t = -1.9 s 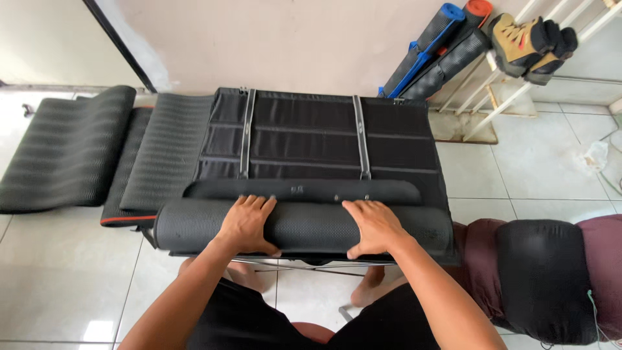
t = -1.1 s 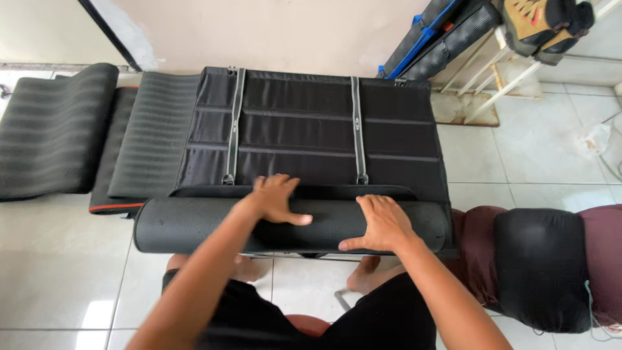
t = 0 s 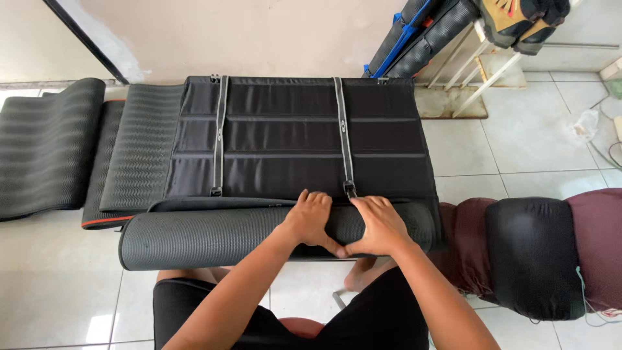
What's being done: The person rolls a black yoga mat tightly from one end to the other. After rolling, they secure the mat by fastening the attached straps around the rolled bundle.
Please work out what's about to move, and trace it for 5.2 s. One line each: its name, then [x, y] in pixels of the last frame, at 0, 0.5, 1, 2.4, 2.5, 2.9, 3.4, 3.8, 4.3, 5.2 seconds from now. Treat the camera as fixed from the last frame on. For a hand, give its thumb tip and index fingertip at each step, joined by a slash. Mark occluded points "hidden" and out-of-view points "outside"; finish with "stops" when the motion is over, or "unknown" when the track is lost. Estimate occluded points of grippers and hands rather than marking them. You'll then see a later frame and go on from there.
black rolled yoga mat: [277, 232] [281, 237] [279, 246] [260, 222] [255, 223] [249, 230] [246, 237] [246, 233] stops
grey buckle strap: [344, 131] [344, 131] [347, 148] [350, 234] [351, 247] [377, 290] [375, 265] [345, 263] [348, 251] [345, 248]
left hand: [344, 259]/[329, 203] [346, 270]/[349, 207] [346, 280]/[352, 210] [325, 237]/[334, 166] [325, 229]/[333, 168] [324, 235]/[335, 185] [342, 210]/[335, 193] [336, 196]/[329, 190] [335, 195]/[328, 189] [345, 205]/[333, 191]
right hand: [340, 258]/[351, 202] [349, 261]/[356, 208] [363, 209]/[360, 193] [352, 246]/[366, 261] [357, 267]/[367, 285] [411, 324]/[398, 321] [420, 254]/[421, 265] [365, 214]/[364, 211] [345, 201]/[343, 199] [349, 201]/[344, 199]

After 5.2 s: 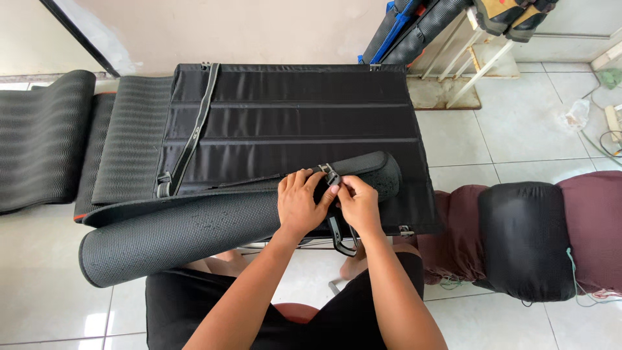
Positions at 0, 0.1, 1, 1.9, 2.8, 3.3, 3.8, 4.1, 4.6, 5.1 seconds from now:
grey buckle strap: [336, 231] [336, 231] [336, 230] [340, 223] [339, 207] [342, 214] [344, 212] [347, 206] [345, 215] [369, 201]
left hand: [336, 189]/[324, 176] [338, 191]/[323, 176] [333, 197]/[327, 181] [333, 196]/[329, 181] [330, 196]/[329, 180] [332, 198]/[329, 180] [333, 205]/[319, 172] [333, 230]/[320, 175] [338, 219]/[326, 173] [341, 201]/[324, 168]
right hand: [341, 186]/[335, 184] [343, 185]/[340, 179] [338, 188]/[332, 175] [339, 185]/[337, 179] [335, 209]/[345, 219] [341, 239]/[345, 234] [337, 213]/[348, 222] [357, 219]/[369, 224] [349, 235]/[359, 244] [445, 240]/[440, 241]

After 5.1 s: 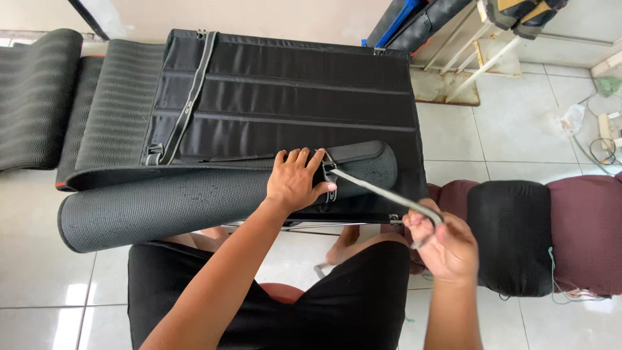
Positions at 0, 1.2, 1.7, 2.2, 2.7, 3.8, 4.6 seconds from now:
grey buckle strap: [364, 185] [339, 170] [337, 170] [335, 170] [331, 171] [328, 161] [337, 174]
left hand: [335, 185]/[321, 150] [335, 180]/[321, 151] [334, 178]/[321, 151] [334, 179]/[321, 152] [332, 179]/[322, 152] [326, 165]/[320, 158] [327, 167]/[322, 156]
right hand: [437, 228]/[432, 229] [344, 168]/[348, 165] [339, 170]/[342, 165] [347, 171]/[337, 173] [345, 171]/[333, 173] [335, 167]/[333, 151] [347, 193]/[348, 177]

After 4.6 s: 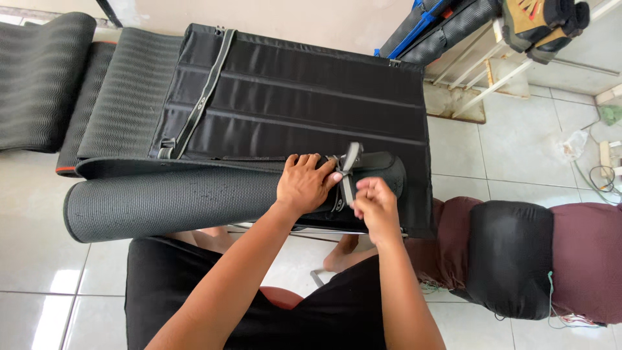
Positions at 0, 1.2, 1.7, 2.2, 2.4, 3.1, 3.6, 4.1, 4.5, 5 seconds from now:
grey buckle strap: [347, 183] [347, 214] [342, 197] [349, 195] [347, 197] [346, 213] [343, 197] [343, 193] [342, 196] [343, 203]
left hand: [339, 175]/[333, 163] [327, 213]/[334, 160] [328, 213]/[337, 161] [327, 224]/[337, 161] [321, 215]/[329, 161] [322, 214]/[326, 160] [326, 214]/[324, 156] [330, 212]/[320, 158] [330, 210]/[319, 158] [330, 193]/[329, 163]
right hand: [356, 202]/[358, 186] [362, 279]/[376, 284] [337, 207]/[350, 202] [360, 196]/[353, 208] [354, 201]/[349, 216] [356, 238]/[355, 256] [339, 197]/[338, 212] [345, 201]/[345, 222] [346, 206]/[344, 227] [341, 212]/[360, 188]

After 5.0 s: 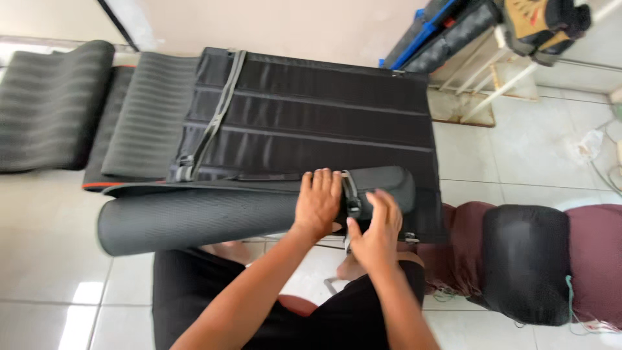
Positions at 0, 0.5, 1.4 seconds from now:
black rolled yoga mat: [255, 211] [272, 210] [266, 210]
grey buckle strap: [218, 115] [218, 110] [212, 137]
left hand: [339, 200]/[338, 172] [225, 161]/[194, 165] [212, 259]/[176, 201]
right hand: [351, 218]/[368, 194] [336, 234]/[348, 179] [338, 227]/[344, 176]

